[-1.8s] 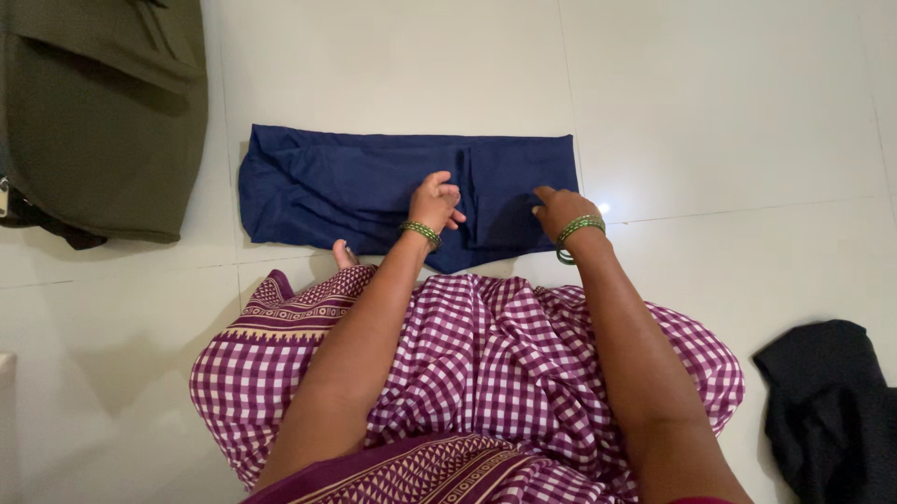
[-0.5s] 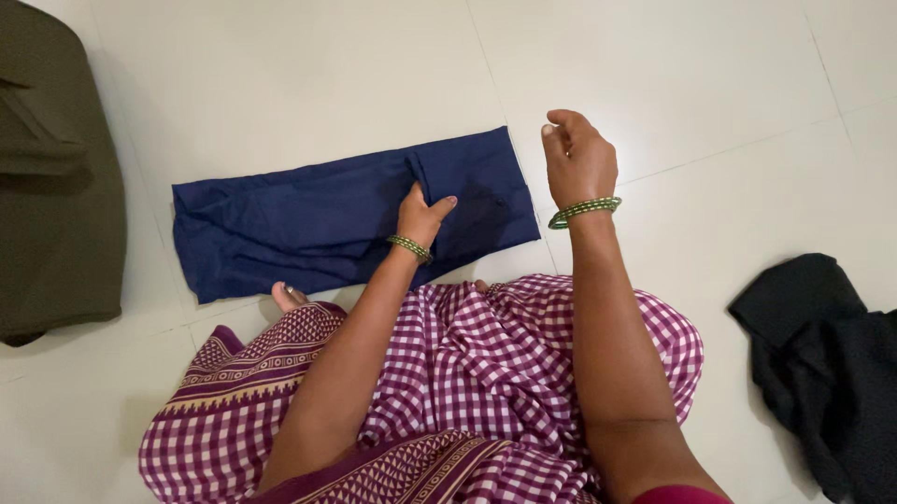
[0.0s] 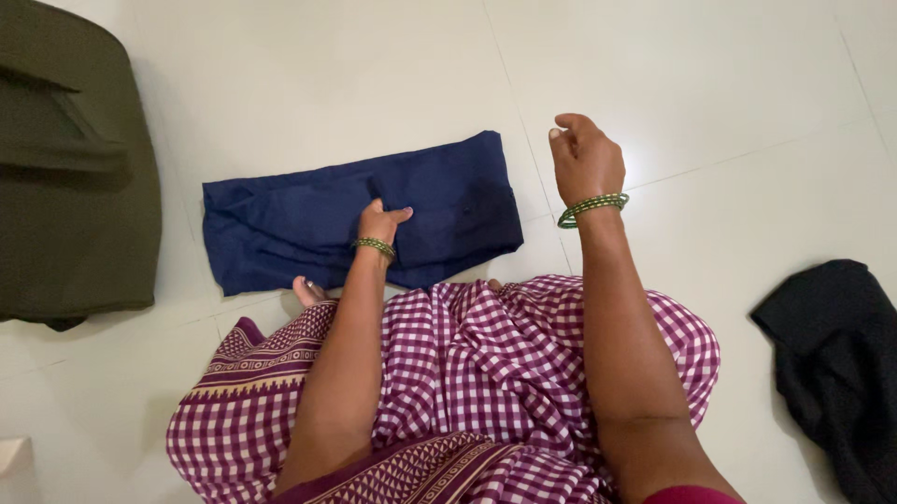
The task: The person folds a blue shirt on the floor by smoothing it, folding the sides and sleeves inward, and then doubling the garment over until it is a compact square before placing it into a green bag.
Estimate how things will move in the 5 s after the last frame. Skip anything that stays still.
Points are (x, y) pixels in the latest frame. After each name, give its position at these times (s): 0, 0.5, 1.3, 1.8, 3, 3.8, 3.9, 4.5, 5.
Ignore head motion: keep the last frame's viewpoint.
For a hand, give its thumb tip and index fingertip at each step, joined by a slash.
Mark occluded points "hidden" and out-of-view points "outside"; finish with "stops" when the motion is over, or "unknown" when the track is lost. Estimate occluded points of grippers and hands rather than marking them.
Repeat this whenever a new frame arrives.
left hand: (411, 209)/(404, 200) (402, 199)/(393, 188) (404, 205)/(390, 195) (398, 198)/(386, 188) (418, 225)/(381, 192) (424, 202)/(396, 174) (399, 198)/(365, 174) (400, 190)/(381, 161) (446, 206)/(432, 172)
right hand: (555, 132)/(560, 122) (469, 222)/(467, 217) (466, 242)/(473, 234) (464, 274)/(468, 251) (446, 283)/(447, 277) (476, 251)/(473, 201) (481, 261)/(471, 200) (477, 260)/(470, 201) (458, 214)/(462, 187)

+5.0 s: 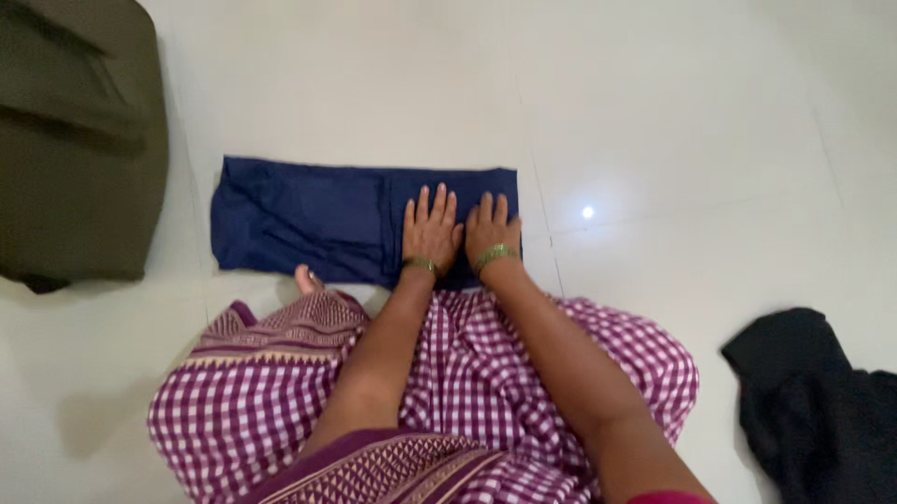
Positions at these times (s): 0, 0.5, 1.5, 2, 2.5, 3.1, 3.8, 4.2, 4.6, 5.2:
navy blue shirt: (367, 221) (363, 225) (363, 225) (363, 225) (383, 217) (387, 215) (451, 225) stops
left hand: (460, 227)/(450, 193) (458, 229)/(451, 195) (448, 219)/(433, 181) (215, 203)/(215, 210) (225, 217)/(207, 218) (248, 196)/(234, 196) (461, 219)/(447, 202) (439, 266)/(431, 232) (467, 270)/(463, 226) (483, 273)/(469, 226)
right hand: (471, 236)/(477, 211) (496, 238)/(505, 176) (523, 209)/(554, 185) (533, 243)/(554, 210) (529, 241)/(547, 213) (523, 239)/(540, 211) (534, 228)/(551, 214) (536, 225)/(552, 212) (531, 228)/(546, 214) (513, 217)/(528, 201)

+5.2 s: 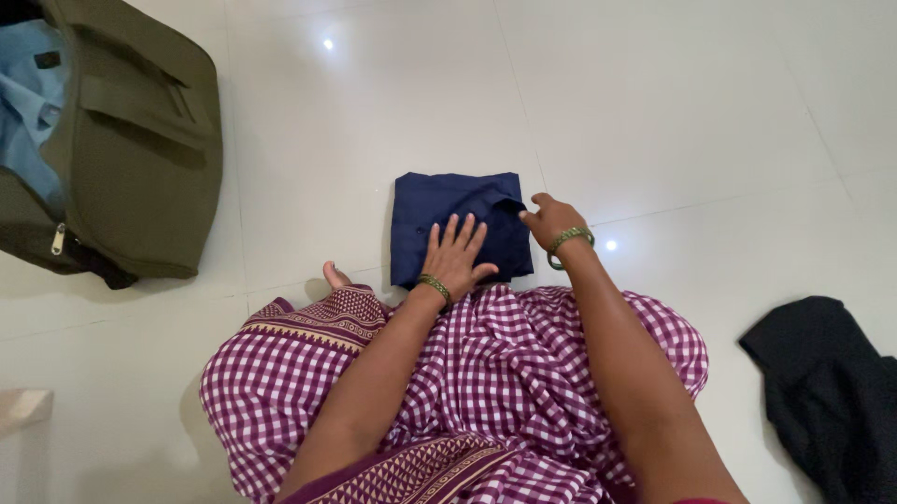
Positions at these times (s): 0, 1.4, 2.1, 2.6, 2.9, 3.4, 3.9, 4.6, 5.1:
navy blue shirt: (460, 227) (470, 228) (467, 227) (473, 226) (467, 226) (468, 220) (437, 197) (440, 219) (449, 229)
left hand: (495, 268)/(481, 224) (472, 273)/(446, 204) (471, 274)/(443, 205) (476, 236)/(460, 188) (431, 195)/(404, 165) (475, 221)/(466, 190) (454, 229)/(428, 214) (451, 263)/(427, 236) (418, 195)/(418, 177)
right hand: (523, 215)/(537, 202) (486, 260)/(497, 184) (475, 245)/(491, 177) (484, 275)/(472, 193) (485, 276)/(472, 194) (483, 273)/(470, 193) (498, 189)/(492, 158) (455, 260)/(458, 227) (483, 180)/(480, 164)

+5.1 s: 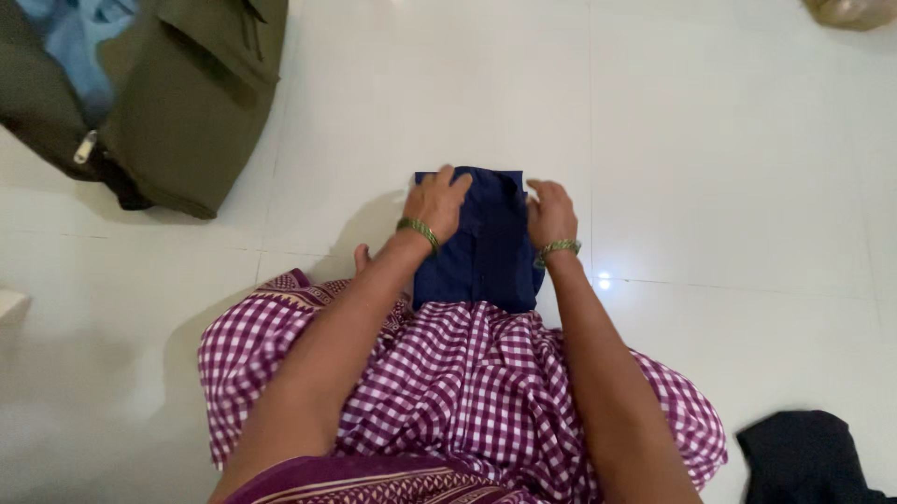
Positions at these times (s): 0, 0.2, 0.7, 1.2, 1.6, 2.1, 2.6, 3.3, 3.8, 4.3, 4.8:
navy blue shirt: (478, 238) (484, 235) (485, 225) (488, 227) (490, 223) (491, 231) (489, 236) (487, 235) (488, 228) (489, 221) (491, 220)
left hand: (462, 198)/(467, 179) (477, 179)/(465, 165) (459, 178)/(462, 170) (466, 182)/(466, 176) (470, 170)/(483, 155) (474, 167)/(473, 146) (476, 188)/(479, 171) (459, 173)/(465, 175) (464, 201)/(463, 188) (459, 181)/(459, 173) (499, 186)/(495, 175)
right hand: (529, 198)/(530, 182) (523, 184)/(527, 177) (534, 185)/(532, 178) (535, 189)/(525, 168) (546, 189)/(537, 161) (538, 179)/(543, 157) (521, 195)/(531, 184) (544, 191)/(544, 184) (528, 213)/(528, 194) (539, 196)/(547, 183) (571, 178)/(574, 155)

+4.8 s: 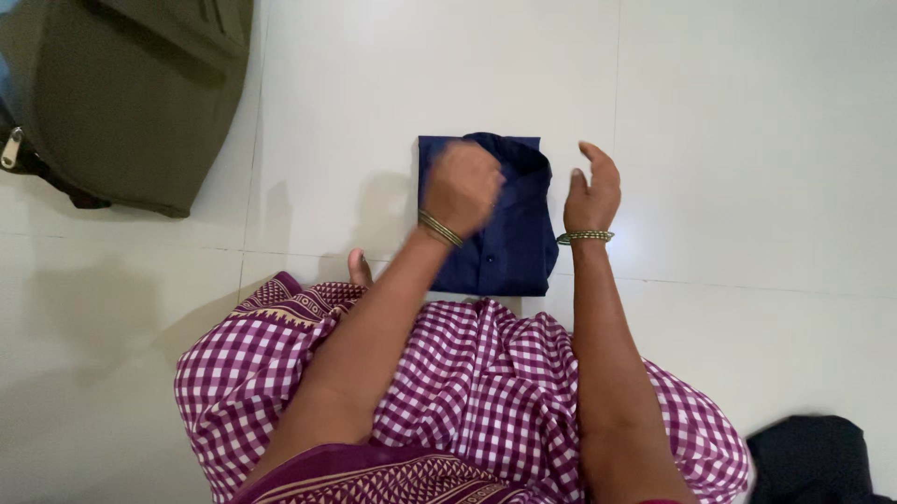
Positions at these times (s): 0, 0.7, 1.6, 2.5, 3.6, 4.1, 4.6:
navy blue shirt: (491, 218) (472, 200) (471, 202) (466, 218) stops
left hand: (500, 181)/(495, 168) (508, 227)/(501, 182) (453, 165)/(443, 131) (479, 237)/(465, 201) (476, 245)/(468, 208) (486, 245)/(465, 201) (475, 239)/(466, 197)
right hand: (578, 171)/(583, 146) (493, 200)/(502, 174) (488, 200)/(507, 169) (479, 228)/(503, 204) (439, 231)/(432, 206) (455, 191)/(447, 168) (462, 217)/(470, 187)

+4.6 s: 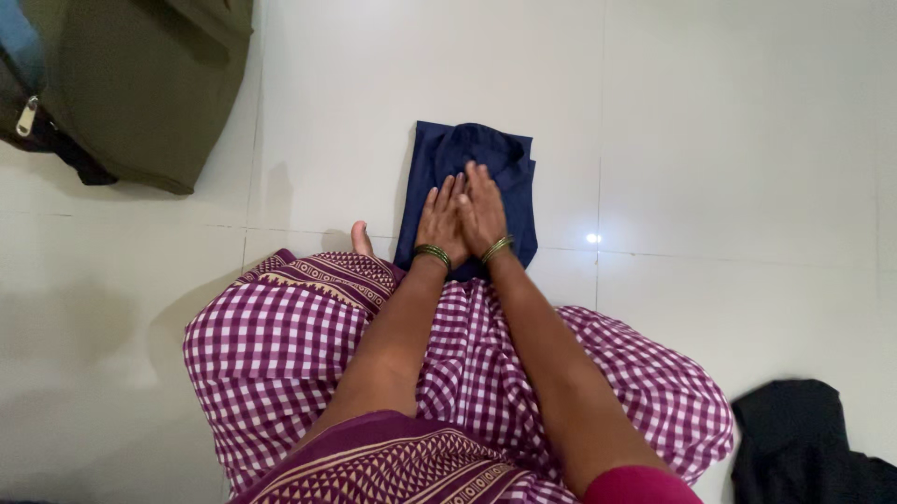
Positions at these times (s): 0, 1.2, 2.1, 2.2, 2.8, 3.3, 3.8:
navy blue shirt: (469, 197) (471, 175) (472, 213) (473, 211) (468, 194) (446, 184) (455, 185)
left hand: (477, 222)/(469, 180) (467, 188)/(473, 142) (469, 234)/(454, 191) (490, 227)/(476, 205) (401, 136)/(403, 130) (286, 106)/(275, 92) (365, 181)/(350, 157)
right hand: (464, 200)/(472, 170) (477, 261)/(506, 237) (520, 231)/(549, 213) (509, 227)/(528, 206) (547, 221)/(578, 205) (579, 214)/(613, 201) (495, 233)/(499, 195)

